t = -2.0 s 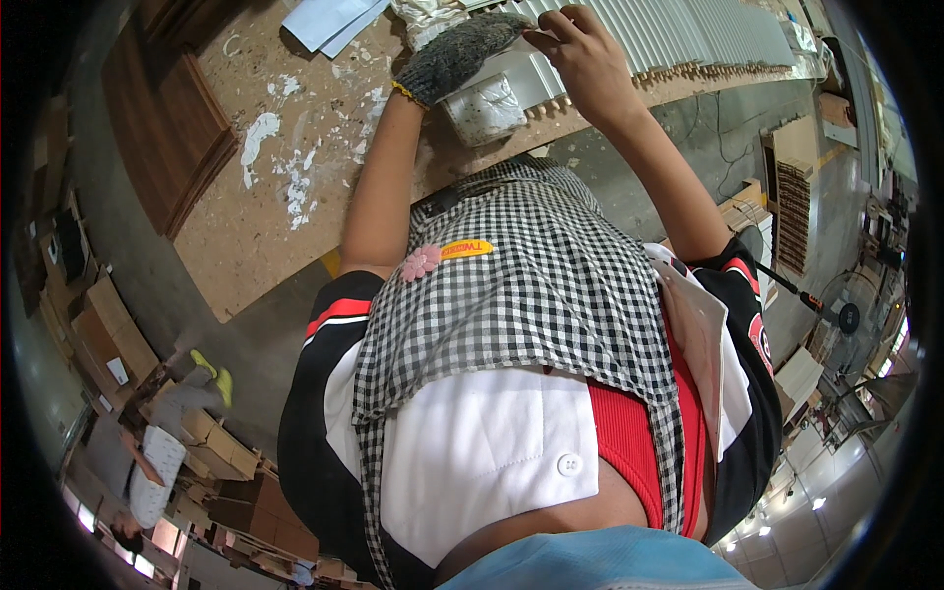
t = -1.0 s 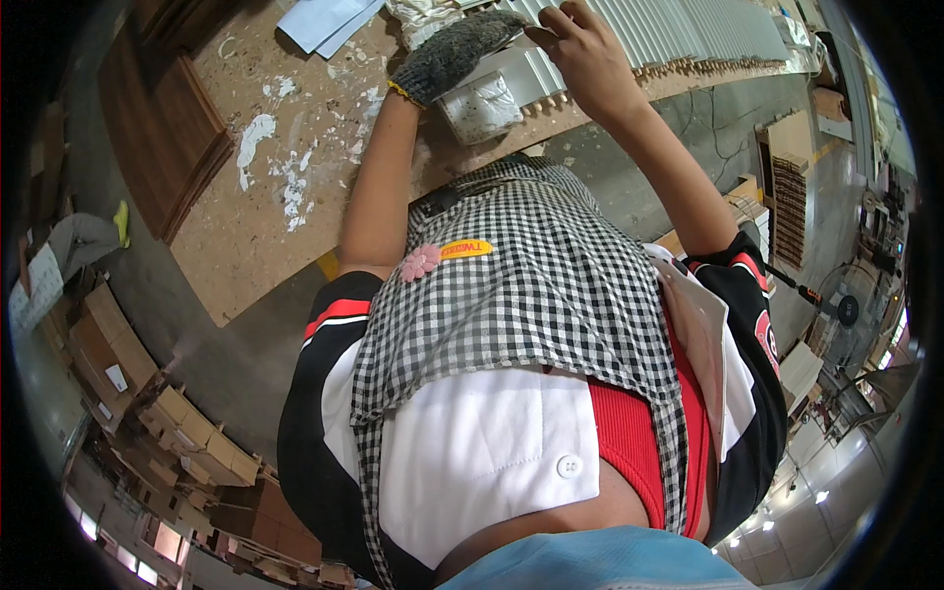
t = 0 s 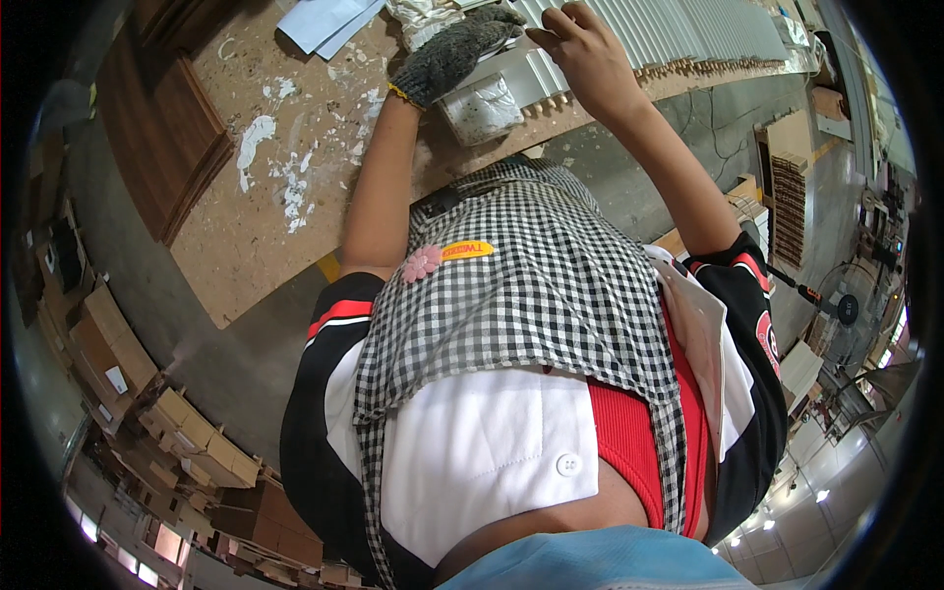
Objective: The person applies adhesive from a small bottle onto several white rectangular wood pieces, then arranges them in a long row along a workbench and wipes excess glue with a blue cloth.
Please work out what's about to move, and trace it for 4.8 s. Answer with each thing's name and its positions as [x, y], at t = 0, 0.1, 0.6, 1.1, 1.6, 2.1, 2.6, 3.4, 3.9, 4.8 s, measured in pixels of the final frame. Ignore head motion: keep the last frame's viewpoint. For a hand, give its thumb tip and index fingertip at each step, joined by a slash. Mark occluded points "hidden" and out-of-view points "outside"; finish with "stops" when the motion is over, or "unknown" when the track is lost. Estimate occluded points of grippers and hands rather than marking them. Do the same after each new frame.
white rectangular wood piece: [493, 50] [493, 50] [495, 51] [495, 52] [497, 52] [498, 52] [484, 58] [450, 71] [441, 77] [439, 78]
small white glue bottle: hidden hidden hidden hidden hidden hidden hidden [498, 23] [467, 45] [483, 40]
left hand: [488, 47]/[508, 28] [488, 48]/[507, 30] [491, 42]/[514, 27] [492, 48]/[515, 29] [491, 48]/[514, 29] [499, 47]/[515, 28] [473, 84]/[465, 52] [438, 88]/[430, 65] [433, 89]/[427, 66] [424, 97]/[419, 75]
right hand: [551, 57]/[540, 35] [553, 58]/[542, 35] [567, 54]/[557, 32] [564, 55]/[555, 36] [576, 57]/[566, 36] [572, 56]/[564, 36] [575, 56]/[567, 37] [500, 41]/[496, 17] [471, 60]/[465, 38] [485, 54]/[482, 38]

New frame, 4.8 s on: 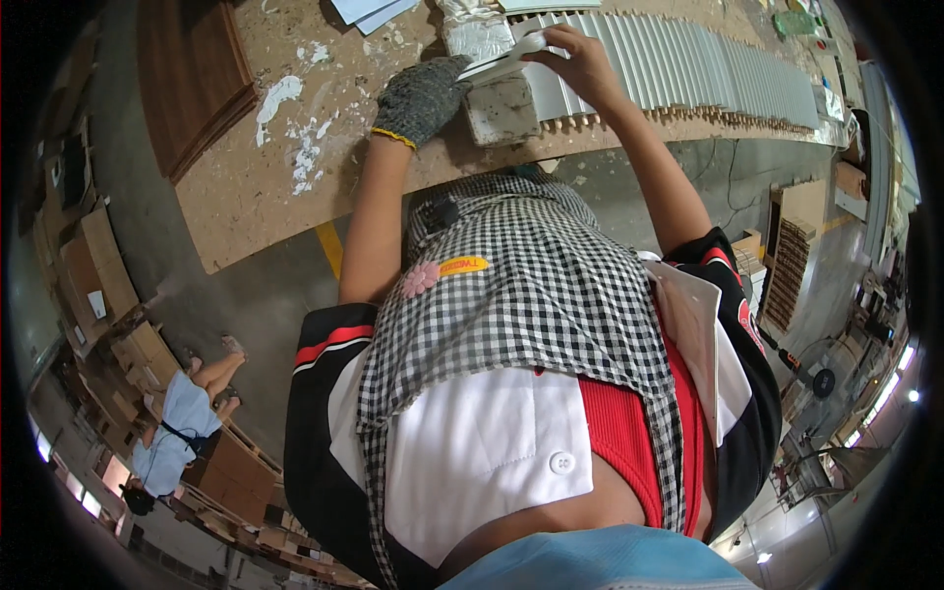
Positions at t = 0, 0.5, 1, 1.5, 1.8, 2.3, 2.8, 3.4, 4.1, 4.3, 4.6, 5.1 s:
small white glue bottle: [529, 44] [541, 44] [534, 45] [542, 42] [533, 40] [517, 42] [604, 33] [550, 12] [539, 21] [518, 25] [549, 21] [596, 27]
left hand: [460, 87]/[459, 65] [466, 87]/[459, 63] [464, 87]/[456, 63] [472, 83]/[466, 60] [476, 82]/[470, 57] [480, 82]/[476, 55] [474, 76]/[457, 43] [481, 77]/[462, 44] stops
right hand: [529, 58]/[529, 42] [538, 59]/[538, 41] [533, 64]/[534, 45] [536, 60]/[538, 46] [533, 58]/[541, 45] [523, 58]/[522, 43] [597, 47]/[602, 30] [548, 30]/[549, 7] [535, 39]/[538, 18] [519, 42]/[525, 22] [546, 38]/[550, 20] [589, 42]/[588, 30]

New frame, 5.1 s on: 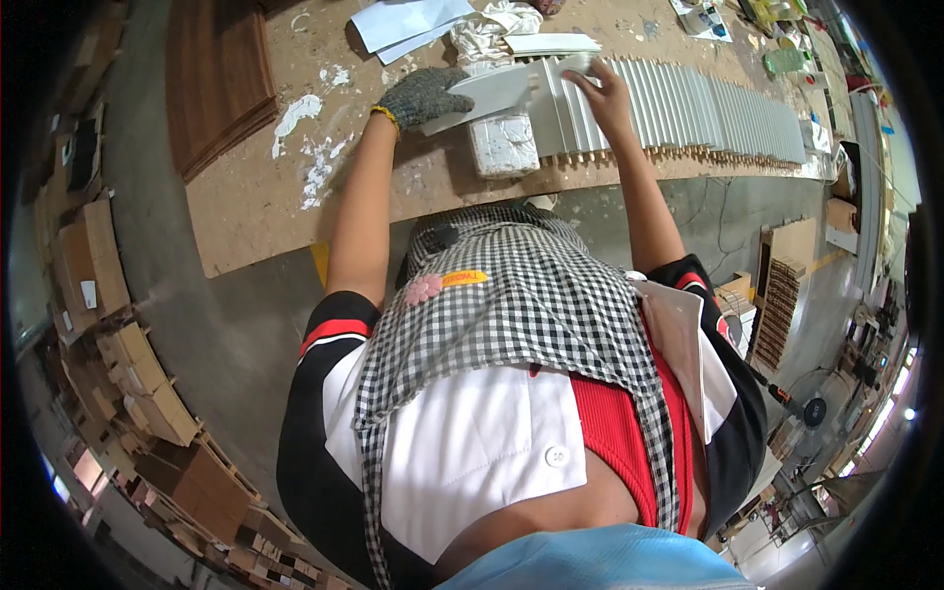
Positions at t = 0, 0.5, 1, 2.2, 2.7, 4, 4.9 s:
small white glue bottle: [575, 63] [569, 108] [551, 113] [515, 91] [516, 95] [556, 38] [538, 9]
left hand: [474, 109]/[460, 76] [459, 111]/[454, 71] [463, 113]/[472, 78] [462, 113]/[473, 79] [459, 111]/[473, 78] [458, 121]/[453, 80] [451, 120]/[449, 72]
right hand: [568, 77]/[568, 66] [562, 123]/[559, 110] [547, 126]/[545, 115] [515, 97]/[506, 81] [513, 100]/[507, 87] [550, 49]/[554, 41] [536, 22]/[545, 16]

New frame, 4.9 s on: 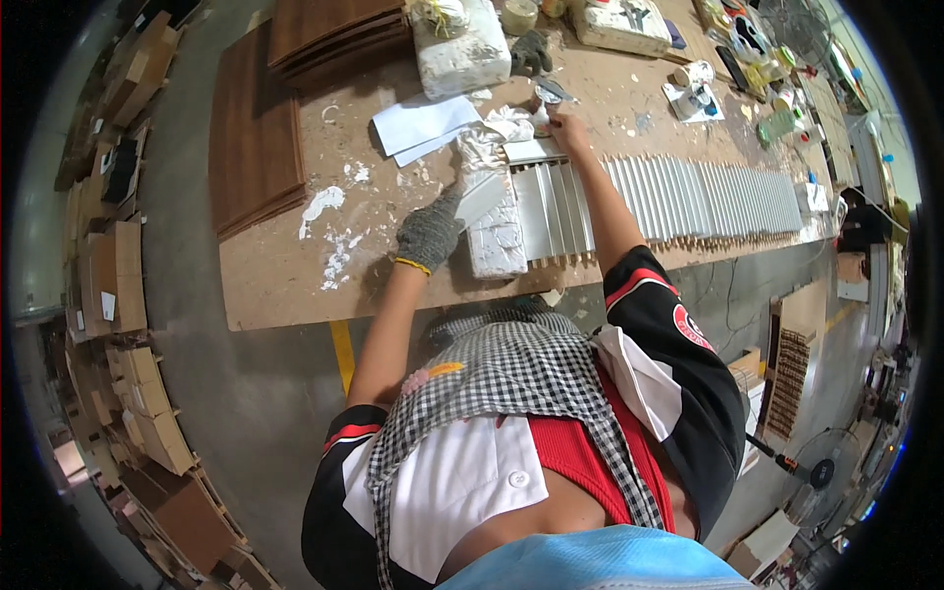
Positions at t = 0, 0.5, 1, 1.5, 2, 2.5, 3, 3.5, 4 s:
left hand: [459, 224]/[459, 180] [466, 224]/[461, 189] [473, 227]/[461, 193] [483, 230]/[472, 199] [482, 230]/[472, 199] [480, 233]/[471, 201] [477, 233]/[468, 196] stops
right hand: [541, 127]/[549, 121] [548, 129]/[559, 122] [485, 204]/[503, 190] [486, 199]/[503, 180] [488, 196]/[501, 184] [489, 192]/[502, 184] [497, 180]/[500, 183] [495, 177]/[498, 187] [499, 183]/[513, 178]

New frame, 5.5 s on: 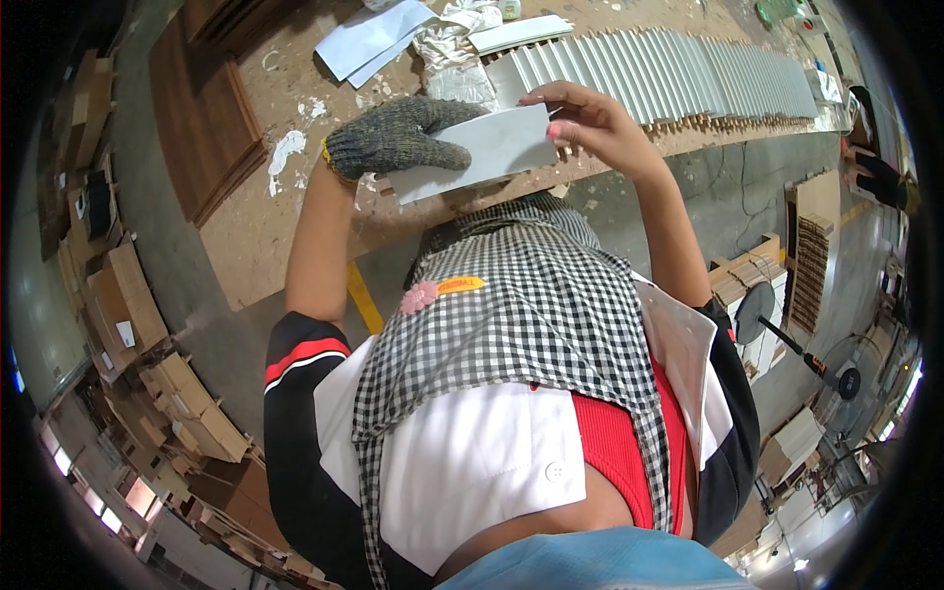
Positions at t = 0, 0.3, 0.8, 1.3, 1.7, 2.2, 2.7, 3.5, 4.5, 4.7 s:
white rectangular wood piece: [472, 152] [479, 159] [481, 160] [496, 156] [505, 166] [525, 178] [478, 134] [469, 112] [457, 121] [455, 120]
thin metal scraper blade: outside outside outside outside outside outside outside hidden [513, 109] [510, 104]
left hand: [472, 165]/[474, 119] [474, 171]/[483, 123] [477, 171]/[484, 128] [493, 166]/[493, 123] [497, 172]/[496, 137] [506, 186]/[514, 153] [480, 132]/[466, 105] [493, 143]/[465, 88] [497, 141]/[484, 95] [497, 141]/[483, 94]
right hand: [545, 146]/[526, 101] [551, 116]/[537, 116] [552, 122]/[538, 119] [542, 114]/[529, 113] [582, 106]/[545, 111] [607, 143]/[574, 126] [601, 145]/[594, 144] outside [527, 132]/[516, 113] [527, 133]/[515, 117]

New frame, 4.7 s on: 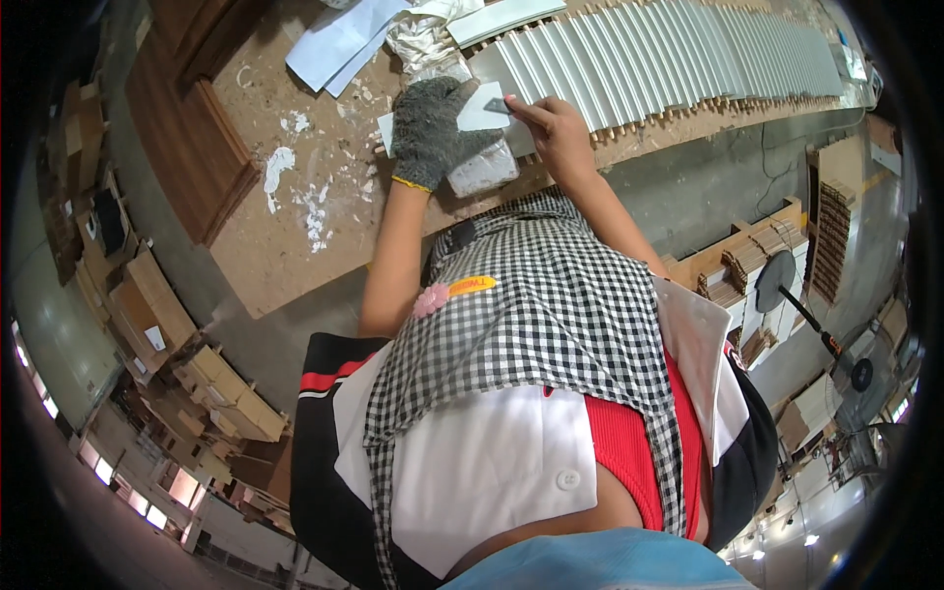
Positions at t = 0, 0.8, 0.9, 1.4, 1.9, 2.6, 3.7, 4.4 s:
white rectangular wood piece: [448, 118] [452, 121] [451, 120] [452, 112] [477, 130] [465, 118] [441, 108] [440, 108]
thin metal scraper blade: [500, 106] [509, 89] [536, 74] [539, 71] [569, 91] [543, 80] [511, 78] outside
left hand: [494, 135]/[474, 87] [500, 140]/[478, 87] [499, 140]/[470, 84] [412, 131]/[405, 126] [434, 171]/[440, 159] [417, 152]/[407, 131] [390, 130]/[388, 118] [411, 141]/[371, 108]
right hand: [524, 122]/[511, 107] [537, 99]/[523, 81] [551, 92]/[541, 80] [545, 86]/[541, 82] [549, 95]/[562, 98] [531, 91]/[548, 95] [530, 92]/[529, 80] outside

